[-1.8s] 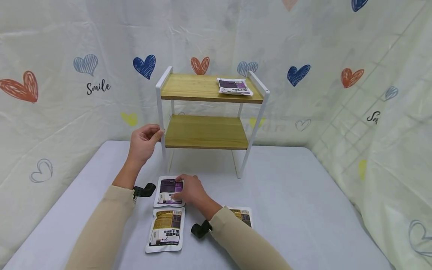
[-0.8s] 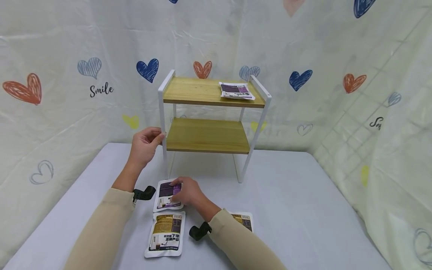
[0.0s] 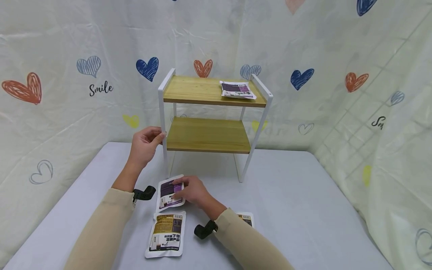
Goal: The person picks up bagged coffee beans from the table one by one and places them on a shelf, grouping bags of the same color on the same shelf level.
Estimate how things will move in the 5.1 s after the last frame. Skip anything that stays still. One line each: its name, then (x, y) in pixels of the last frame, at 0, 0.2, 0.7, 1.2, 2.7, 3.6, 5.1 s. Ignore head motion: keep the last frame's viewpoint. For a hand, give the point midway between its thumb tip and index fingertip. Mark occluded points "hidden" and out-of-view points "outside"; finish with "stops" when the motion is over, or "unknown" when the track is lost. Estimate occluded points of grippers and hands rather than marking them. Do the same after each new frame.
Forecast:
purple and white coffee bag: (171, 193) (172, 191) (175, 190) (177, 188) (187, 178) (189, 173) (188, 154)
right hand: (177, 191) (179, 190) (182, 188) (185, 186) (196, 176) (198, 170) (198, 152)

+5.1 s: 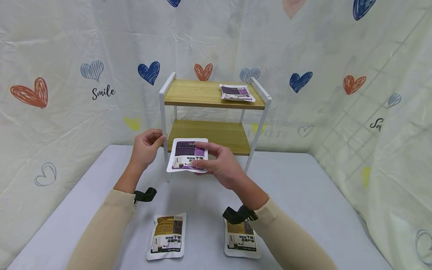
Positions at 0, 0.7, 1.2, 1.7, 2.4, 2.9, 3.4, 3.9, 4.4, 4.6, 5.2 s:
purple and white coffee bag: (188, 155) (188, 142) (190, 132) (190, 124) (192, 112) (191, 108) (191, 105) (191, 101) (191, 99) stops
right hand: (199, 153) (200, 141) (201, 131) (201, 124) (202, 113) (201, 110) (200, 107) (201, 103) (202, 100) stops

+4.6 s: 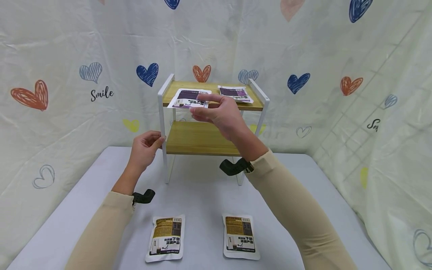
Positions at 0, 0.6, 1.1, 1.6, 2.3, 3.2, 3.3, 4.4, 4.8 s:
right hand: (200, 101) (200, 101) (200, 100) (201, 100) (201, 100) (207, 102) (209, 105) (233, 171) (238, 189)

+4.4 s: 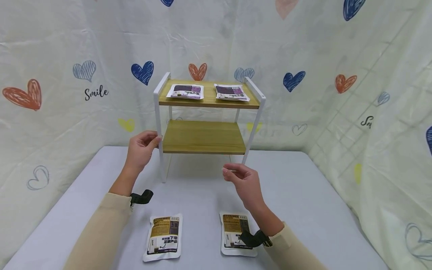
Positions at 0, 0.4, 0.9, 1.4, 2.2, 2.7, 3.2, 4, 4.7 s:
right hand: (229, 169) (235, 186) (242, 202) (247, 212) (247, 225) (245, 228) stops

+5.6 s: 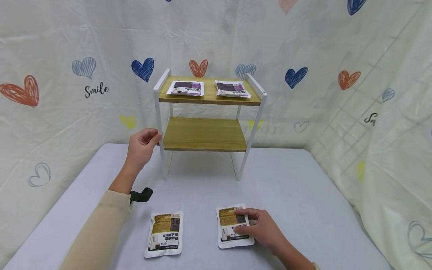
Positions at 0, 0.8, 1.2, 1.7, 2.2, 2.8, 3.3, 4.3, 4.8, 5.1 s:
yellow and white coffee bag: (235, 226) (231, 220) (229, 215) (227, 210) (227, 205) (226, 198) (227, 192) (228, 180) (229, 173) (230, 168)
right hand: (241, 223) (237, 216) (236, 212) (235, 206) (235, 201) (234, 195) (235, 190) (238, 179) (238, 171) (239, 167)

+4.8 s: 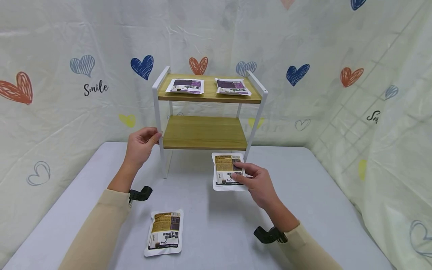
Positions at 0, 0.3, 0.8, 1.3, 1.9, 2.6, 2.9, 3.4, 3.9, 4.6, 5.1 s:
yellow and white coffee bag: (229, 172) (230, 167) (230, 163) (230, 159) (231, 156) (230, 153) (230, 153) (229, 149) (228, 146) (228, 143) (228, 141)
right hand: (238, 170) (239, 166) (239, 162) (238, 160) (239, 160) (240, 159) (239, 158) (238, 155) (238, 152) (237, 149) (237, 148)

